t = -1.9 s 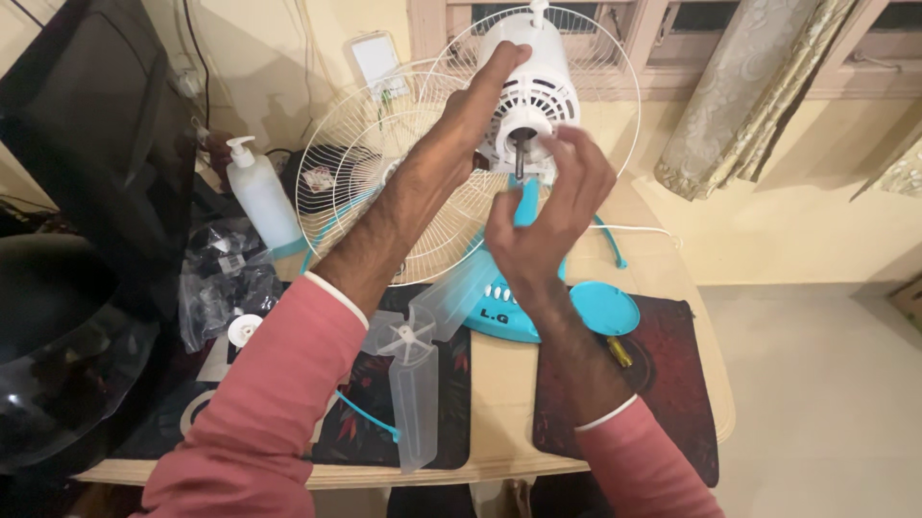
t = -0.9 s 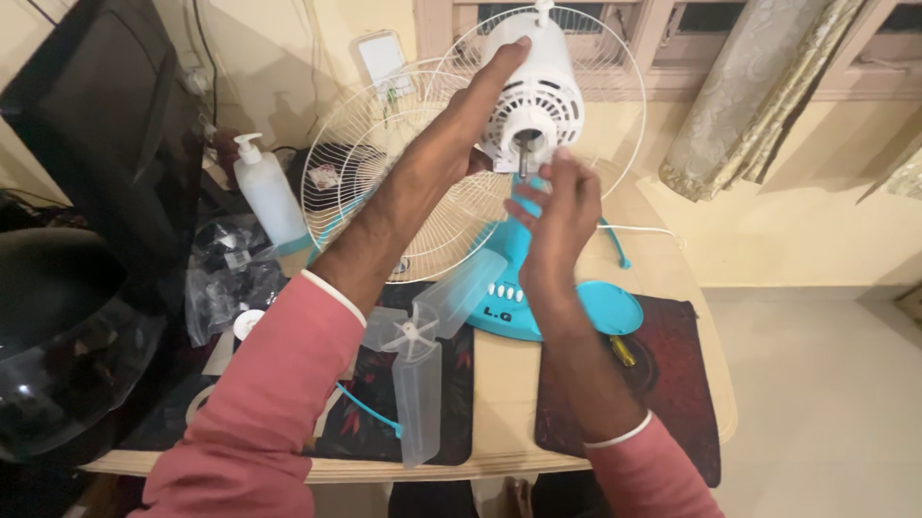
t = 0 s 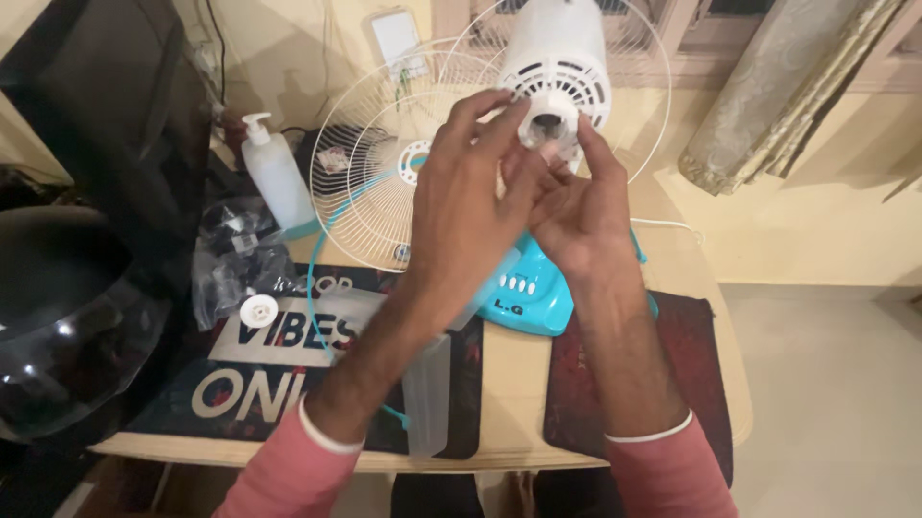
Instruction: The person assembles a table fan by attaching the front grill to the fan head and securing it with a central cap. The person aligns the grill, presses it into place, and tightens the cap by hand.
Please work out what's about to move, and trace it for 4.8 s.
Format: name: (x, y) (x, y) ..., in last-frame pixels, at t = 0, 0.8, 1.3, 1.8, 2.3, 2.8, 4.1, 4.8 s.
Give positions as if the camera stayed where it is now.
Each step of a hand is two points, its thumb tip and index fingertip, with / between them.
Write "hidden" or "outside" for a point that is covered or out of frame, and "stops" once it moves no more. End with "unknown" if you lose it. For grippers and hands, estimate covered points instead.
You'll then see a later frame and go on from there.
left hand: (552, 149)/(524, 91) (569, 146)/(519, 121) (581, 139)/(515, 140) (570, 125)/(505, 151) (572, 139)/(507, 142) (552, 157)/(524, 102) (571, 119)/(509, 150) (570, 150)/(519, 128)
right hand: (586, 121)/(531, 130) (590, 125)/(615, 142) (578, 131)/(570, 139) (575, 137)/(579, 153) (578, 140)/(586, 148) stops

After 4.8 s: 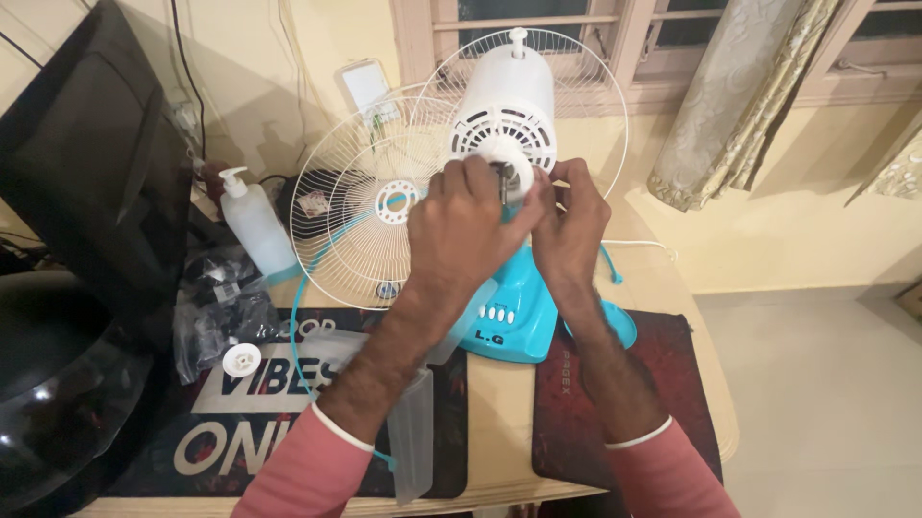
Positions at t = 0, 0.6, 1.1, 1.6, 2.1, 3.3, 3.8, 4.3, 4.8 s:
white plastic locking ring: (503, 167) (456, 230) (385, 312) (387, 337) (383, 330) stops
white wire grill with perforated hub: (396, 201) (396, 201) (396, 201) (396, 201) (396, 199) (316, 56) (181, 208) (393, 242) (481, 195)
left hand: (529, 183)/(479, 165) (494, 229)/(444, 217) (382, 329)/(378, 295) (389, 355)/(383, 324) (339, 256)/(296, 268) (84, 87)/(92, 95) (47, 113)/(63, 127) (198, 100)/(209, 116) (305, 74)/(319, 91)
right hand: (539, 172)/(544, 178) (535, 168)/(546, 179) (537, 170)/(547, 183) (536, 171)/(547, 183) (533, 171)/(543, 177) (537, 163)/(546, 174) (536, 164)/(544, 177) (527, 167)/(534, 176) (585, 167)/(579, 169)

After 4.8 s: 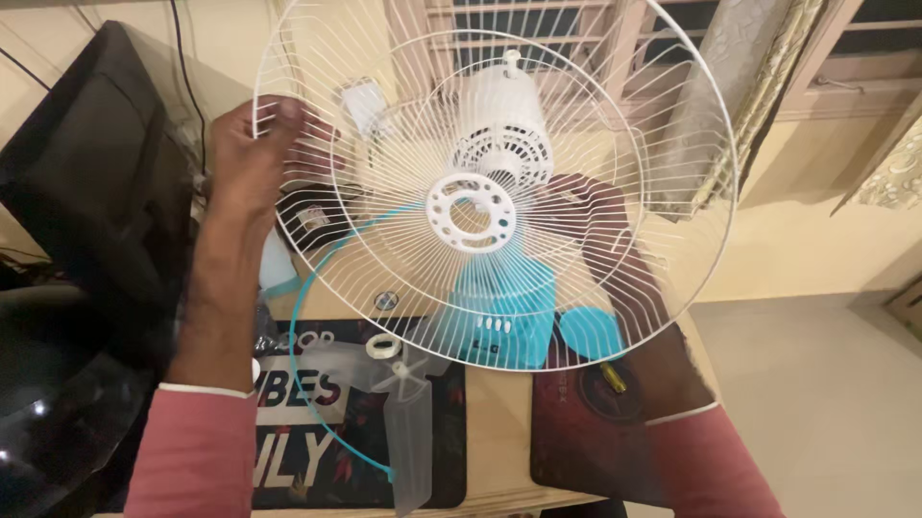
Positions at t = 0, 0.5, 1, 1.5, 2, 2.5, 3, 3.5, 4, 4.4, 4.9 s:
white wire grill with perforated hub: (471, 213) (476, 232) (492, 193) (490, 183) (491, 177) (488, 172) (492, 168) (494, 171) (487, 166) (492, 167) (503, 164)
left hand: (300, 99)/(314, 114) (296, 106)/(314, 126) (309, 91)/(330, 106) (307, 91)/(326, 106) (307, 75)/(319, 86) (306, 64)/(316, 76) (307, 128)/(322, 135) (309, 158)/(319, 159) (305, 142)/(319, 144) (304, 138)/(312, 139) (314, 143)/(322, 145)
right hand: (572, 184)/(567, 186) (568, 180)/(566, 174) (600, 165)/(584, 154) (632, 178)/(612, 164) (594, 78)/(571, 73) (588, 78)/(567, 75) (584, 78)/(564, 74) (583, 75)/(563, 70) (580, 74)/(560, 70) (568, 79)/(549, 75) (557, 83)/(538, 78)

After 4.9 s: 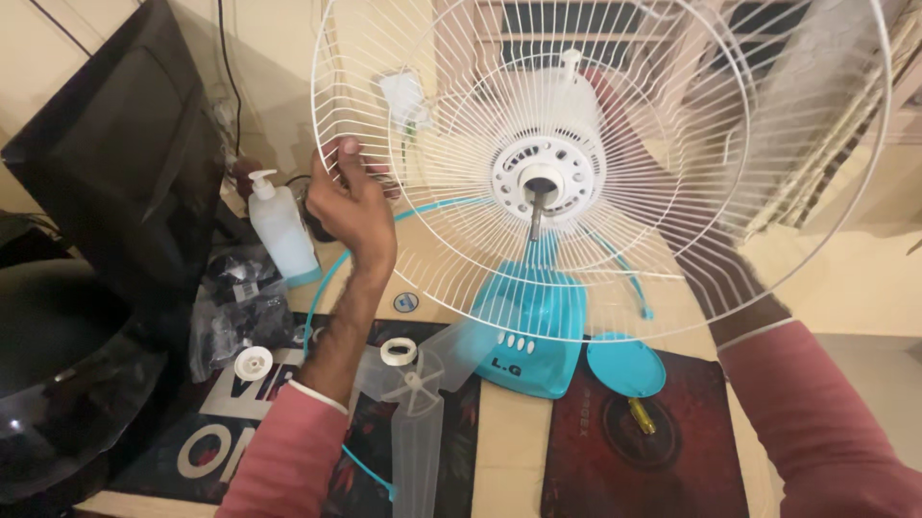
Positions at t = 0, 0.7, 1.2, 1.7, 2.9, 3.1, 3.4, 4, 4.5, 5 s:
white plastic locking ring: (399, 351) (399, 351) (399, 351) (399, 351) hidden hidden hidden hidden (446, 354) (535, 221)
left hand: (347, 140)/(355, 141) (525, 209)/(493, 145) (554, 214)/(498, 149) (554, 217)/(521, 174) (545, 209)/(519, 161) (546, 209)/(521, 162) (544, 211)/(517, 161) (544, 215)/(520, 164) (534, 216)/(521, 165) (506, 216)/(516, 162)
right hand: (610, 89)/(589, 83) (614, 97)/(593, 90) (631, 97)/(608, 90) (668, 119)/(645, 110) (706, 234)/(695, 221) (655, 349)/(677, 345) (414, 360)/(410, 330) (383, 342)/(387, 322) (418, 371)/(443, 330) (496, 232)/(554, 192)

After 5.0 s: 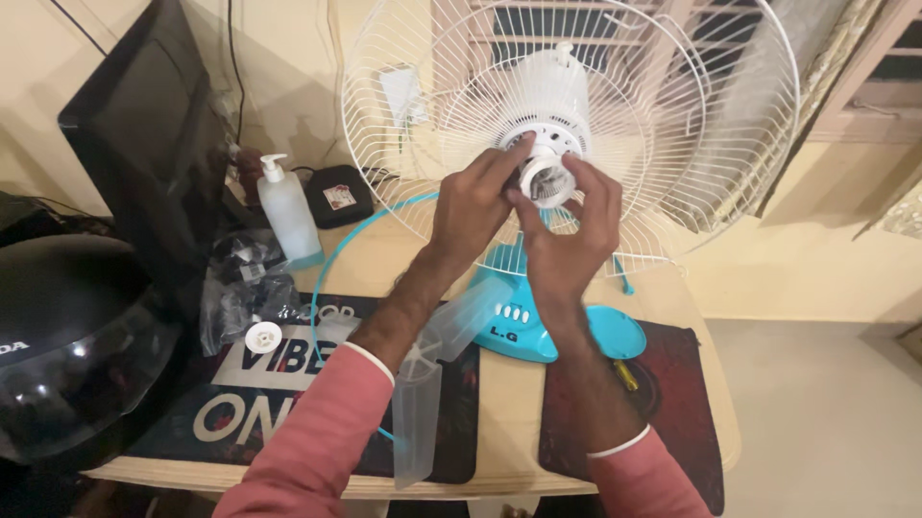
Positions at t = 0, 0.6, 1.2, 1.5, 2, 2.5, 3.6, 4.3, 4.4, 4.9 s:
white plastic locking ring: (547, 181) (533, 162) (540, 162) (542, 161) (552, 166) stops
left hand: (517, 185)/(530, 133) (527, 171)/(528, 131) (518, 161)/(514, 151) (521, 156)/(515, 146) (533, 198)/(548, 143) (533, 185)/(551, 143) (563, 187)/(532, 136) (563, 189)/(538, 146) (561, 189)/(536, 149) (561, 188)/(532, 151)
right hand: (512, 194)/(565, 155) (526, 176)/(551, 143) (516, 180)/(563, 162) (515, 182)/(564, 168) (545, 191)/(574, 159) (626, 187)/(666, 152) (743, 128)/(720, 140) stops

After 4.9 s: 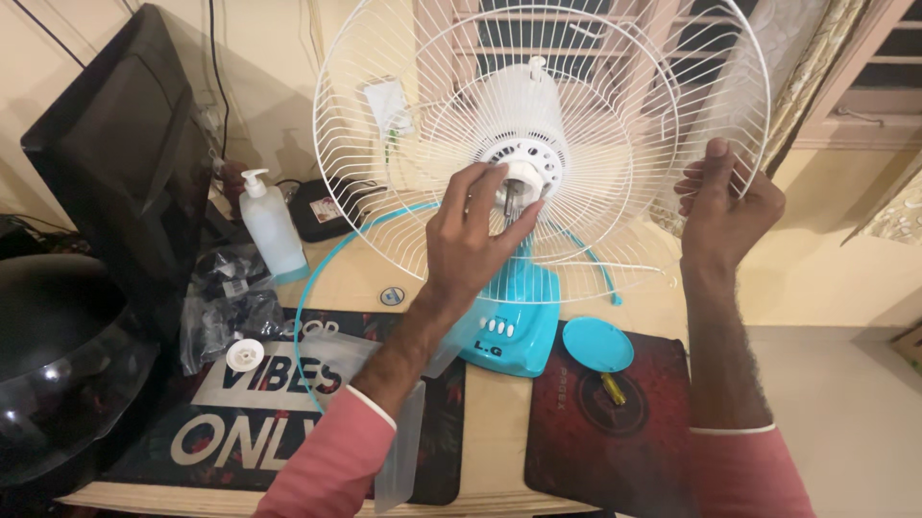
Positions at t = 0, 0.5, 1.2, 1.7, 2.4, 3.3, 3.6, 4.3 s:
left hand: (534, 204)/(502, 167) (533, 206)/(516, 162) (518, 214)/(533, 175) (522, 213)/(532, 162) (550, 205)/(501, 165) (542, 182)/(493, 198) (551, 190)/(492, 185) (551, 189)/(494, 180)

